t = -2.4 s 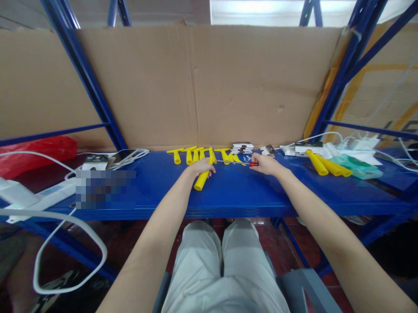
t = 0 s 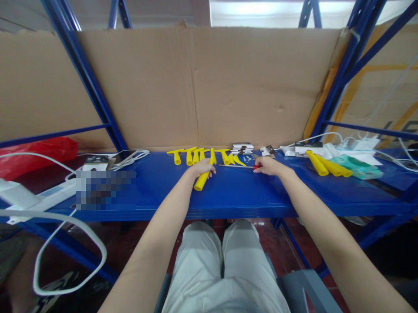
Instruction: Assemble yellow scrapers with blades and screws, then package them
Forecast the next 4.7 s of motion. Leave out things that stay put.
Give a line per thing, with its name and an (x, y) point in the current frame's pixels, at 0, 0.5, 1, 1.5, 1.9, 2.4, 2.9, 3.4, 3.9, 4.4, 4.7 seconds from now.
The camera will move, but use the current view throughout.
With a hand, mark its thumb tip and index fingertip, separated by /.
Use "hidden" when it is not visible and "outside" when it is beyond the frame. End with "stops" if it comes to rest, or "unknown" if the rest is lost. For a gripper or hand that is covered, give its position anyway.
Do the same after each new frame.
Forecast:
yellow scraper: (206, 174) (207, 174) (209, 172) (224, 164) (221, 160) (223, 160) stops
left hand: (214, 173)/(215, 168) (215, 172)/(216, 169) (220, 164)/(218, 150) (219, 169)/(229, 161) (219, 166)/(226, 159) (219, 165)/(226, 158) (221, 167)/(228, 159) (221, 168)/(230, 161) (221, 166)/(229, 159) stops
right hand: (254, 170)/(257, 170) (257, 169)/(258, 167) (256, 167)/(257, 165) (255, 166)/(256, 165) (255, 167)/(256, 165) (252, 163)/(246, 162) (248, 162)/(245, 162) (247, 163)/(248, 160) (239, 153)/(238, 157) (231, 159)/(231, 161) (230, 159)/(231, 161)

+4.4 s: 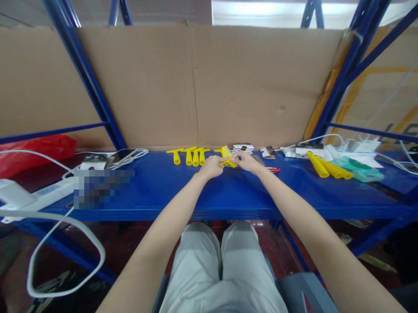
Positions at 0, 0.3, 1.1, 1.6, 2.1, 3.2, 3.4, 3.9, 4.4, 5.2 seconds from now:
yellow scraper: (225, 159) (225, 159) (225, 157) (226, 158) (226, 158) (224, 160) (218, 167) (219, 170) stops
left hand: (221, 166)/(227, 157) (221, 166)/(227, 157) (221, 164)/(225, 154) (221, 168)/(230, 155) (221, 166)/(232, 156) (218, 166)/(227, 156) (222, 165)/(229, 149) (230, 167)/(227, 148) (229, 169)/(228, 152) (230, 169)/(229, 152)
right hand: (231, 159)/(231, 162) (230, 159)/(231, 161) (233, 159)/(231, 157) (236, 161)/(234, 159) (235, 160)/(234, 158) (231, 156)/(233, 159) (243, 148)/(239, 151) (255, 163)/(248, 160) (255, 163)/(247, 161) (250, 163)/(248, 164)

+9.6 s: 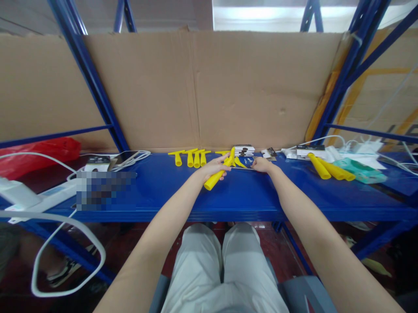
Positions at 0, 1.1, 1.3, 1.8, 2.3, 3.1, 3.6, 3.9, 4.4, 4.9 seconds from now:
right hand: (250, 167)/(251, 166) (253, 164)/(250, 166) (252, 165)/(250, 167) (242, 151)/(239, 152) (234, 152)/(234, 155) (233, 156)/(235, 156) stops

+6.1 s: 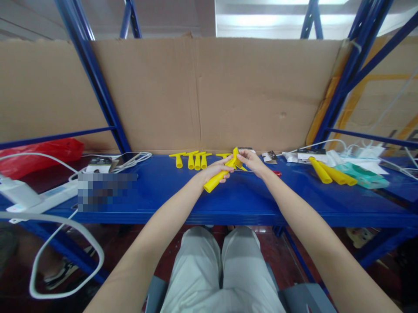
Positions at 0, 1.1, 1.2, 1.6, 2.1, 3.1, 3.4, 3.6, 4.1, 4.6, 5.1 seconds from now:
yellow scraper: (223, 173) (215, 168) (215, 169) (215, 168) (215, 169) stops
red-handled screwdriver: (257, 173) (258, 173) (259, 173) (257, 173) (255, 171) (258, 164) stops
left hand: (233, 170)/(233, 154) (224, 161)/(217, 149) (223, 161)/(217, 149) (223, 161)/(217, 149) (222, 162)/(216, 150) (220, 167)/(215, 154) stops
right hand: (235, 155)/(236, 155) (256, 174)/(261, 170) (261, 176)/(263, 172) (261, 177)/(260, 174) (256, 174)/(254, 174) (257, 167)/(258, 168) stops

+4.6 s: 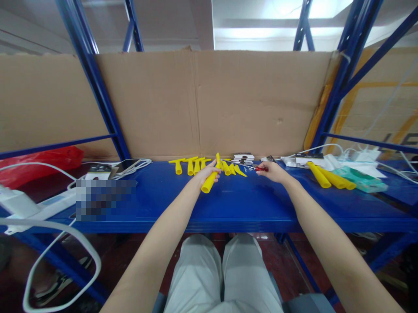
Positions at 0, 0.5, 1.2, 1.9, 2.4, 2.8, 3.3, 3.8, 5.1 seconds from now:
left hand: (221, 171)/(216, 158) (220, 172)/(217, 158) (217, 175)/(215, 161) (216, 176)/(214, 162) stops
right hand: (256, 171)/(258, 172) (257, 171)/(259, 172) (254, 175)/(259, 172) (252, 176)/(256, 174) stops

